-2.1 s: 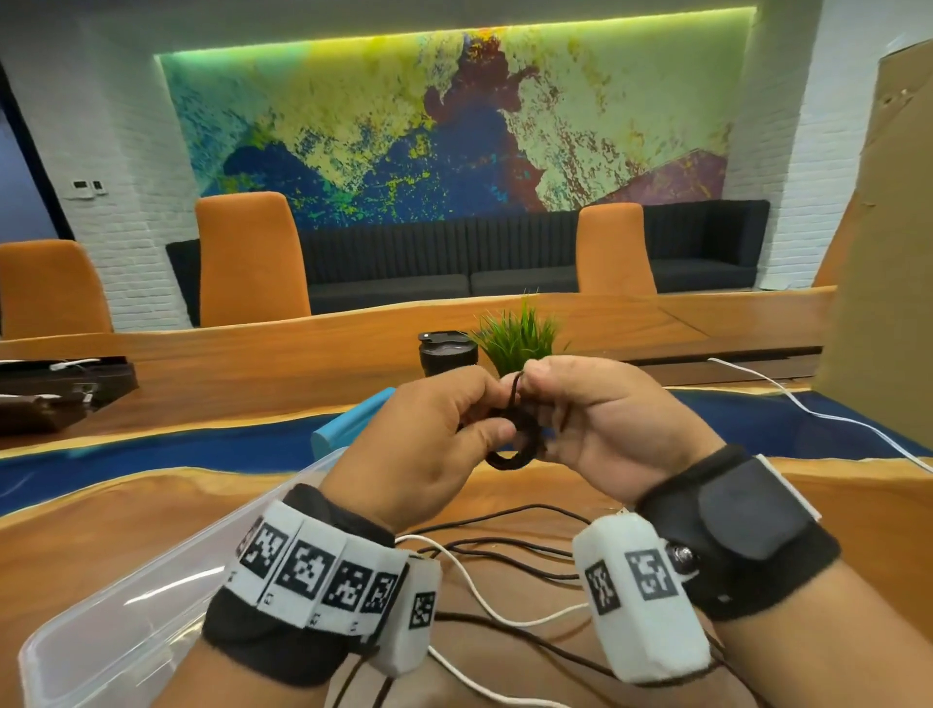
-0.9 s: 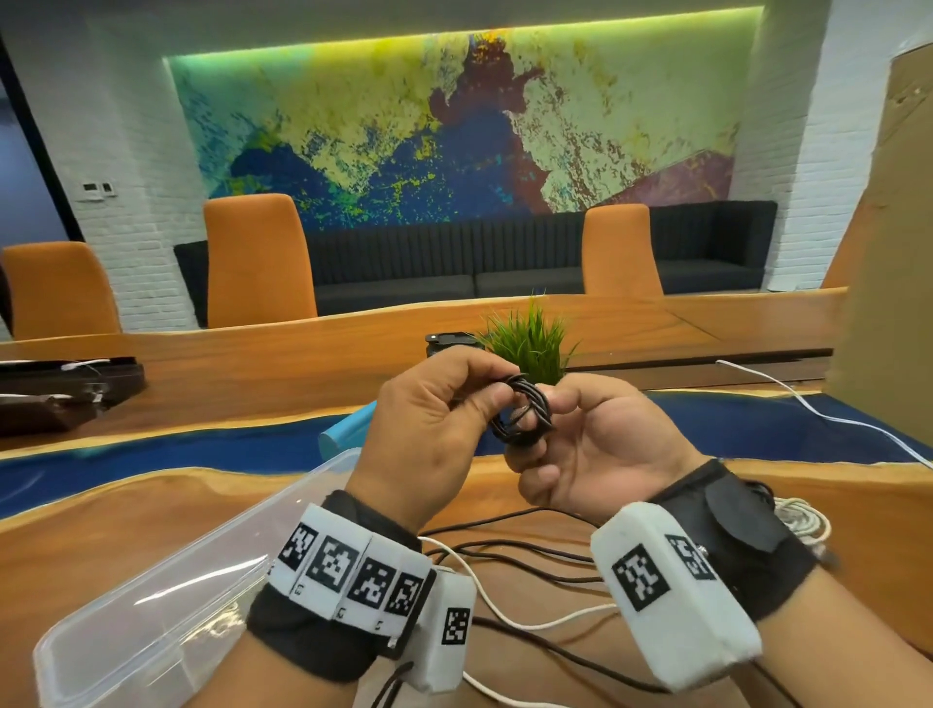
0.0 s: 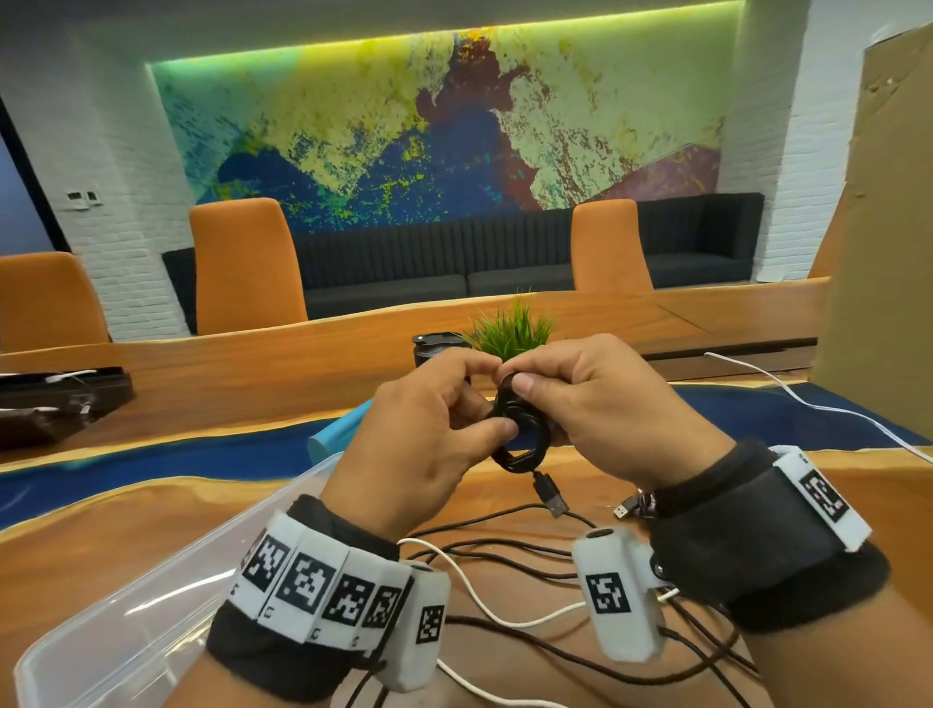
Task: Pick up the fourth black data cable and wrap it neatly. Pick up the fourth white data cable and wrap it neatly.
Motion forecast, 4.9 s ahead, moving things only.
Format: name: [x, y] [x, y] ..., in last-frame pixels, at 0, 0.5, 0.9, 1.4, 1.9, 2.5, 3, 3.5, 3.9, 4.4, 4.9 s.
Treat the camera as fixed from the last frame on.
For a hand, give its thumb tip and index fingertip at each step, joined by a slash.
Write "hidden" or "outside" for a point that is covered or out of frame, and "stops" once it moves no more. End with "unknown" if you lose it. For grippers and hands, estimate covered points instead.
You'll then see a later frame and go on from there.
short black USB cable: [520, 435] [512, 440] [476, 410] [487, 413] [492, 421] [669, 486] [727, 594] [727, 594] [727, 594] hidden hidden
white USB cable: [507, 622] [507, 622] [507, 622] [507, 622] [507, 622] [507, 622] [507, 622] outside [494, 605] [633, 473] hidden
left hand: [509, 421]/[513, 368] [500, 413]/[514, 407] [473, 399]/[481, 418] [474, 392]/[494, 407] [482, 389]/[505, 396] [464, 402]/[469, 420] [350, 617]/[359, 605] [393, 586]/[370, 578] [393, 437]/[398, 455] [453, 149]/[471, 158] [488, 154]/[519, 191]
right hand: [518, 375]/[491, 384] [540, 431]/[522, 448] [490, 415]/[488, 415] [496, 415]/[493, 414] [496, 392]/[484, 376] [659, 420]/[652, 424] [638, 490]/[629, 478] outside outside/[576, 694] [513, 141]/[503, 159] [485, 344]/[534, 392]

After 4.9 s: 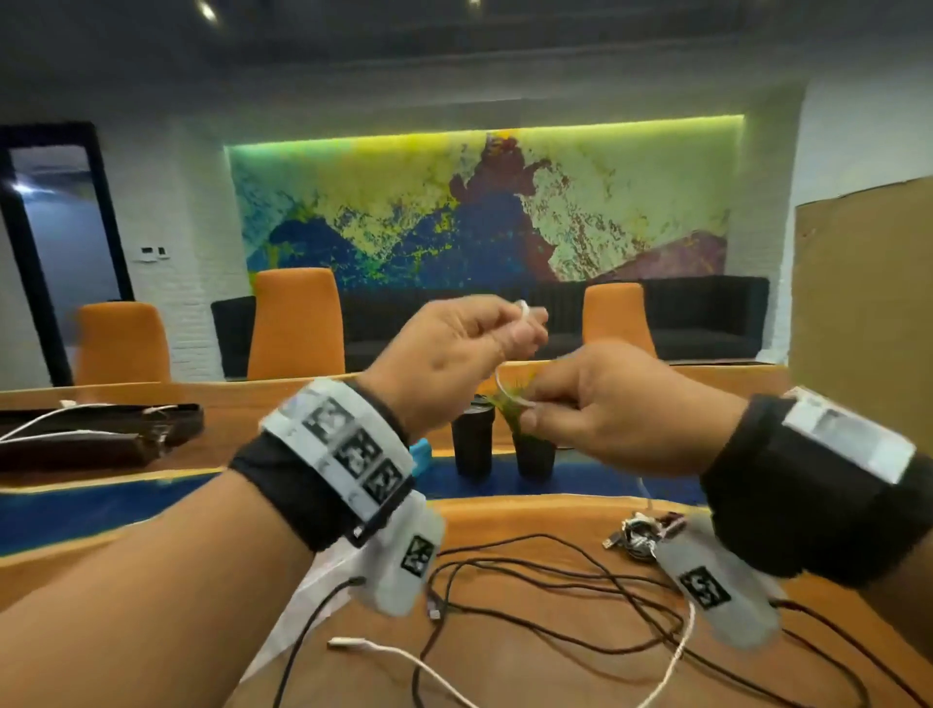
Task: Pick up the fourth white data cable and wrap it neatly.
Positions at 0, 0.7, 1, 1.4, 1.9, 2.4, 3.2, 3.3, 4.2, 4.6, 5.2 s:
white USB cable: [509, 387] [550, 344] [535, 351] [522, 350] [538, 397] [526, 408] [475, 396] [451, 391] [481, 397] [508, 410] [498, 400]
left hand: [524, 326]/[537, 339] [535, 356]/[552, 382] [526, 338]/[534, 372] [509, 315]/[544, 336] [514, 374]/[531, 408] [506, 366]/[526, 392] [472, 395]/[480, 388] [445, 387]/[450, 381] [463, 396]/[475, 389] [497, 411]/[505, 406] [486, 401]/[491, 394]
right hand: [519, 408]/[540, 432] [575, 291]/[568, 301] [530, 397]/[539, 415] [538, 400]/[530, 416] [558, 365]/[539, 379] [521, 374]/[503, 370] [517, 392]/[502, 378] [530, 404]/[513, 400] [583, 367]/[565, 360] [562, 373]/[544, 363] [537, 391]/[526, 387]

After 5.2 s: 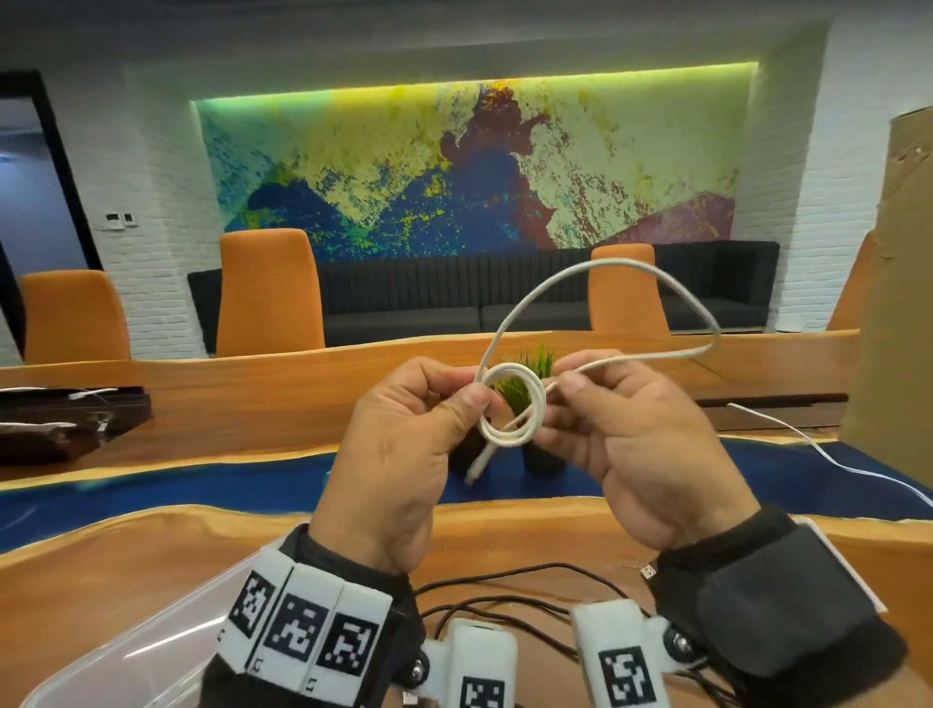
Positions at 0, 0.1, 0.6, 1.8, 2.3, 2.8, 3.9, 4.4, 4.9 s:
white USB cable: [512, 403] [497, 395] [522, 406] [495, 385] [474, 374] [526, 400] [539, 473] [513, 443] [528, 442]
left hand: [484, 393]/[492, 380] [466, 384]/[478, 372] [489, 396]/[500, 384] [457, 377]/[468, 368] [439, 370]/[452, 354] [484, 383]/[501, 373] [519, 426]/[534, 440] [486, 400]/[502, 406] [510, 408]/[523, 411]
right hand: [566, 373]/[547, 368] [616, 354]/[600, 350] [552, 387]/[518, 385] [606, 362]/[584, 370] [635, 358]/[600, 341] [546, 421]/[510, 418] [639, 351]/[611, 349] [534, 413]/[519, 366] [520, 439]/[521, 406]

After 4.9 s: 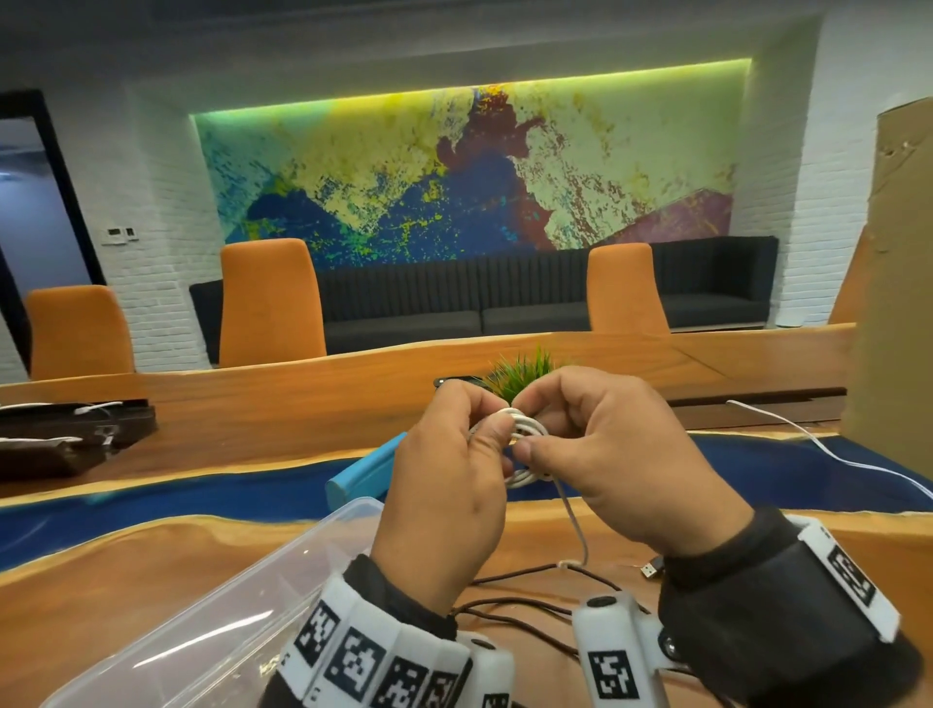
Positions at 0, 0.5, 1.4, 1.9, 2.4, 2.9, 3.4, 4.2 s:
white USB cable: [520, 445] [501, 448] [500, 474] [475, 456] [496, 430] [515, 423] [454, 409] [501, 433]
left hand: [502, 412]/[515, 415] [484, 405]/[496, 408] [493, 444]/[501, 449] [469, 430]/[478, 436] [476, 412]/[486, 404] [493, 403]/[499, 403] [431, 390]/[438, 384] [490, 452]/[491, 442]
right hand: [512, 442]/[512, 410] [512, 418]/[503, 416] [552, 428]/[541, 440] [599, 428]/[589, 436] [573, 382]/[550, 379] [535, 410]/[501, 420] [588, 391]/[566, 396] [577, 406]/[566, 414]

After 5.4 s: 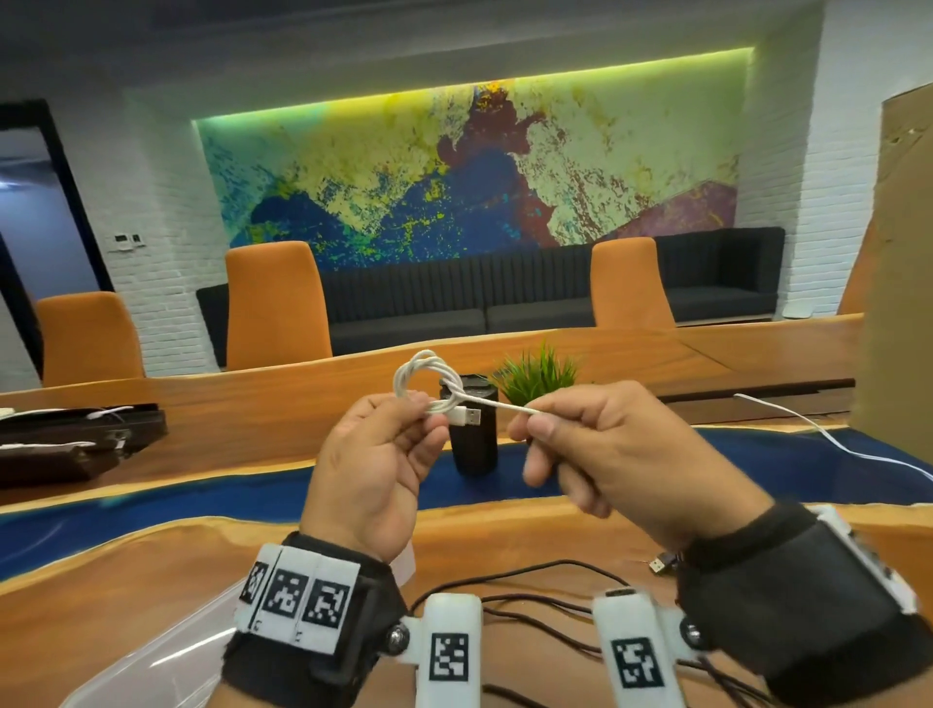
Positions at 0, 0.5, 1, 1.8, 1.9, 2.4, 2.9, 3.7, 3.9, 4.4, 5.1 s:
white USB cable: [430, 384] [512, 441] [496, 433] [519, 454] [514, 456] [510, 449] [528, 443] [537, 454] [524, 439] [542, 440] [666, 446]
left hand: [425, 393]/[428, 392] [503, 437]/[505, 435] [495, 412]/[493, 413] [514, 437]/[514, 406] [519, 451]/[525, 420] [495, 417]/[505, 397] [513, 411]/[518, 390] [520, 422]/[529, 408] [502, 411]/[513, 395] [518, 414]/[528, 403] [512, 537]/[502, 536]
right hand: [533, 418]/[508, 437] [538, 431]/[523, 434] [499, 437]/[499, 411] [525, 427]/[521, 438] [535, 422]/[513, 437] [518, 433]/[502, 418] [521, 421]/[517, 414] [555, 415]/[522, 409] [555, 420]/[530, 394] [545, 406]/[532, 399] [663, 408]/[659, 407]

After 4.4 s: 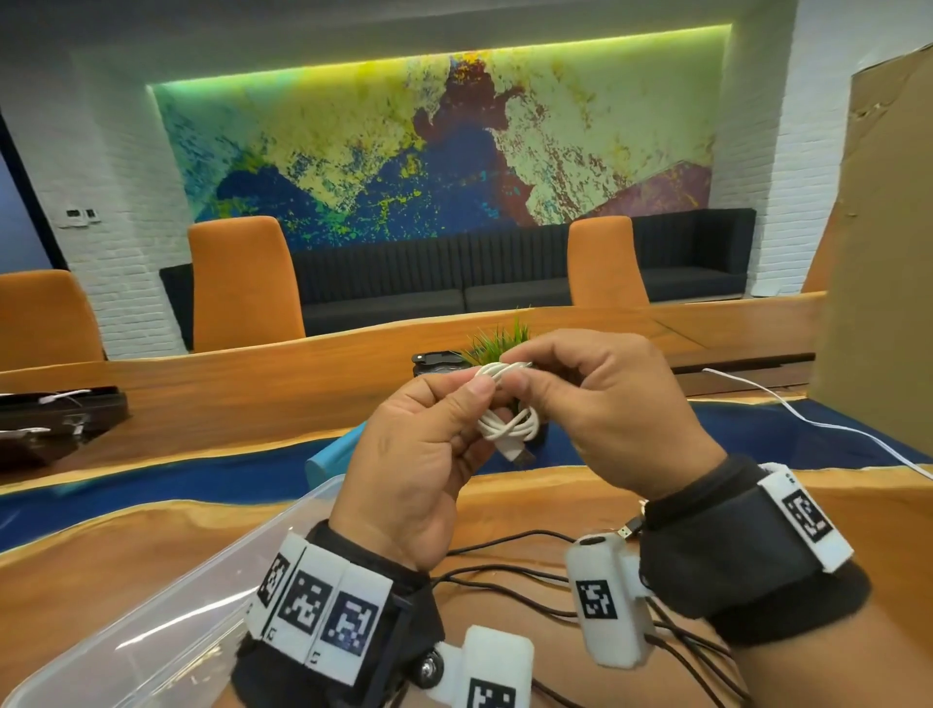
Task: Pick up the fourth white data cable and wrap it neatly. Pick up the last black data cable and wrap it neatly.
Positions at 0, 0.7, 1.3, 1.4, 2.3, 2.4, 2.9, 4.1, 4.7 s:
white USB cable: [506, 407] [631, 413] [803, 586] [828, 581] outside stops
long black USB cable: [525, 578] [525, 578] outside outside outside outside hidden [530, 685] hidden
left hand: [483, 383]/[495, 373] [480, 508]/[470, 508] [395, 690]/outside [389, 657]/[369, 687] [314, 329]/[319, 348] [308, 327]/[312, 344] [394, 364]/[424, 353] outside/[408, 648] [412, 492]/[429, 484]
right hand: [511, 375]/[499, 368] [629, 376]/[626, 375] [821, 550]/[798, 547] [848, 551]/[826, 544] outside [926, 707]/outside [544, 465]/[559, 363] [608, 552]/[598, 581] [420, 524]/[421, 541]

